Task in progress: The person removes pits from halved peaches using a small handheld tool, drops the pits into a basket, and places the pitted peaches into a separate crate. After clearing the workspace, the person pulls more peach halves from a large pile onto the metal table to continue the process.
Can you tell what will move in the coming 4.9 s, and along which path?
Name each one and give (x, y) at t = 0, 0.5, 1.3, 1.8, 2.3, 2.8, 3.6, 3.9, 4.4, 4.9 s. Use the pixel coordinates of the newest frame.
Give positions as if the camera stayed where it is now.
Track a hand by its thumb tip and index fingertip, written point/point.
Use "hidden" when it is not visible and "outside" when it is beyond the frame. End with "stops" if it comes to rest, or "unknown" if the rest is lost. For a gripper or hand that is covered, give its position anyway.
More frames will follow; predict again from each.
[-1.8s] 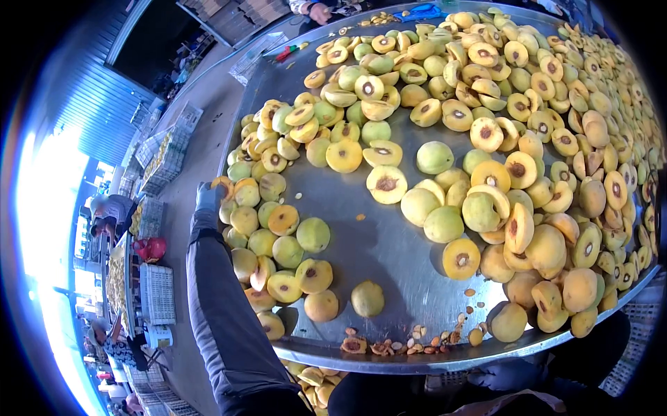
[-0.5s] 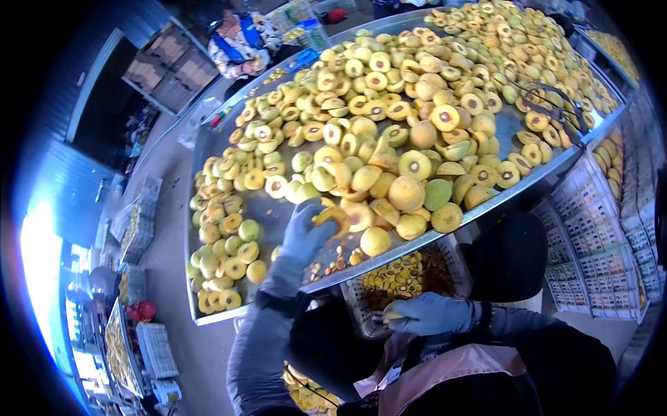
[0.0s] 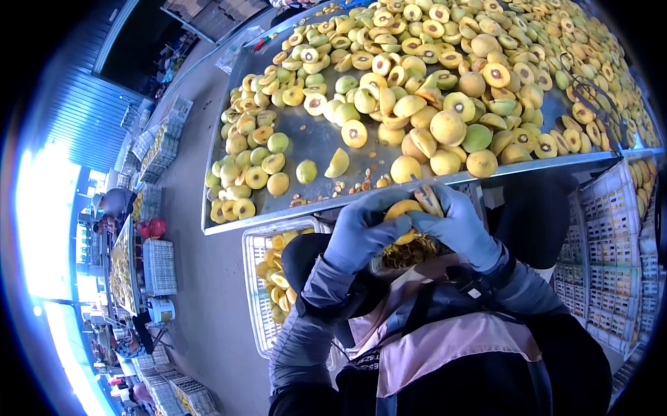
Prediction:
orange-yellow peach half: (402, 219) (378, 215) (398, 217) (396, 222) (399, 225) (402, 226) (402, 227) (404, 223) (391, 230) (394, 234)
small wooden-handled pitting tool: (428, 202) (411, 212) (417, 222) (414, 228) (411, 233) (410, 236) (409, 237) (410, 237) (407, 241) (402, 248)
left hand: (404, 223)/(406, 196) (347, 204)/(373, 186) (367, 204)/(387, 187) (366, 195)/(395, 194) (381, 201)/(402, 201) (382, 207)/(400, 203) (383, 204)/(404, 206) (384, 202)/(404, 201) (370, 205)/(393, 206) (373, 211)/(400, 215)
right hand: (412, 216)/(410, 194) (404, 229)/(406, 222) (413, 238)/(425, 227) (413, 246)/(418, 236) (412, 252)/(409, 243) (411, 257)/(399, 247) (408, 260)/(403, 256) (408, 256)/(410, 243) (405, 254)/(409, 246) (399, 269)/(395, 259)

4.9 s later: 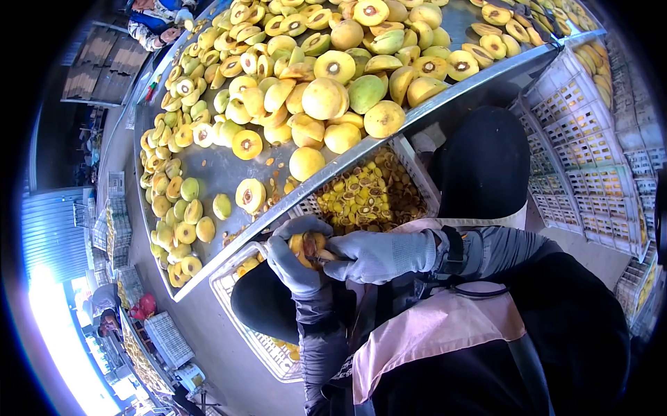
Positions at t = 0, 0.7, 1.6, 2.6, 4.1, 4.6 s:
orange-yellow peach half: (307, 249) (308, 241) (231, 351) hidden hidden hidden
small wooden-handled pitting tool: (327, 255) (329, 252) (348, 214) (354, 224) (344, 238) (346, 217)
left hand: (271, 238)/(307, 223) (269, 229)/(295, 214) (216, 354)/(221, 336) (295, 324)/(264, 322) (327, 264)/(312, 254) (274, 269)/(261, 257)
right hand: (332, 278)/(326, 268) (340, 270)/(327, 242) (350, 229)/(358, 215) (357, 234)/(357, 218) (360, 245)/(356, 231) (346, 232)/(352, 217)

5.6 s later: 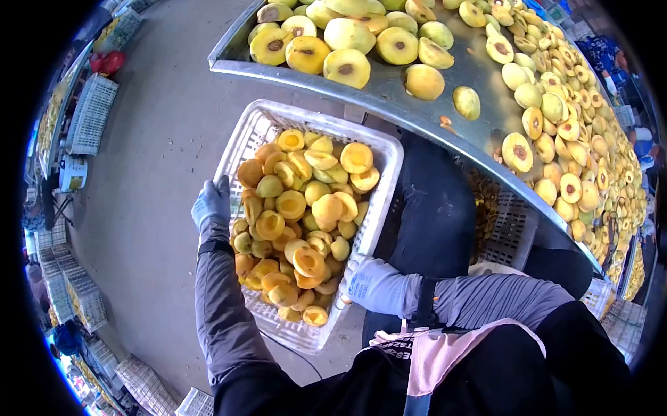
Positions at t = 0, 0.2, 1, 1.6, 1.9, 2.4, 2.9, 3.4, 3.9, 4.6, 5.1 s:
left hand: (225, 178)/(214, 190) (226, 179)/(214, 191) (287, 155)/(289, 128) (309, 265)/(306, 245) (312, 319)/(310, 307) (288, 250)/(269, 230) (308, 233)/(282, 215) (360, 173)/(349, 145) (303, 174)/(285, 147) (345, 249)/(342, 219) (346, 243)/(350, 221)

